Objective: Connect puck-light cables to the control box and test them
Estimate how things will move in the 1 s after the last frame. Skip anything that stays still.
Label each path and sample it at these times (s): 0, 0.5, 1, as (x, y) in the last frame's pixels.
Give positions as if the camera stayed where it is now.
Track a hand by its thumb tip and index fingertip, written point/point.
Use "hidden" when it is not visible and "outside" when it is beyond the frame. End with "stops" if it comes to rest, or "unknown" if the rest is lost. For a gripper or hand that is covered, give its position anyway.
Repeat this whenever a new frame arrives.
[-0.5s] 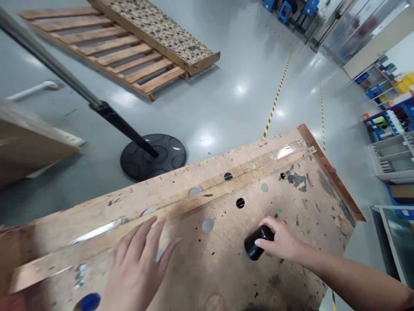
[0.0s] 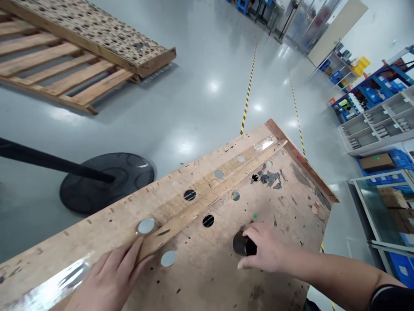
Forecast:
long wooden strip: (185, 220) (207, 214) (186, 224)
right hand: (238, 275)/(244, 241) (249, 198)/(250, 183) (227, 192)/(226, 190)

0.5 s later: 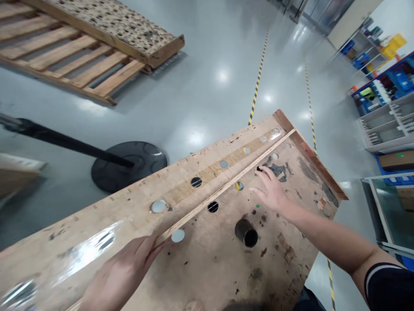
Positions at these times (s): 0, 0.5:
long wooden strip: (210, 200) (191, 208)
left hand: (160, 247)/(158, 243) (152, 243)/(147, 241)
right hand: (251, 189)/(253, 174) (230, 182)/(229, 180)

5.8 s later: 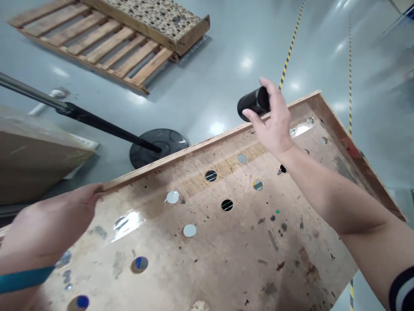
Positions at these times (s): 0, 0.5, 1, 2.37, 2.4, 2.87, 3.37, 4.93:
black metal cylinder: (254, 104) (214, 114) (171, 118) (149, 146) (124, 148) outside (111, 195) (199, 74)
long wooden strip: hidden (190, 151) (191, 151) (184, 153) (182, 153) (177, 152) (162, 158) hidden
right hand: (246, 113)/(255, 81) (205, 125)/(209, 85) (164, 140)/(154, 92) (139, 156)/(127, 119) (115, 160)/(99, 116) outside (102, 208)/(63, 169) (168, 100)/(181, 43)

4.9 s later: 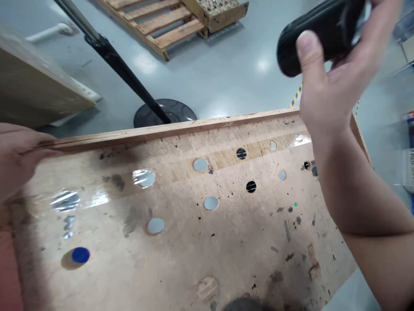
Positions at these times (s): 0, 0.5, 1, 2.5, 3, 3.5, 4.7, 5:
black metal cylinder: (320, 35) (314, 108) (292, 186) stops
right hand: (292, 48)/outside (305, 117)/(328, 88) (285, 190)/(299, 176) (269, 193)/(277, 178) (284, 206)/(293, 180) unknown

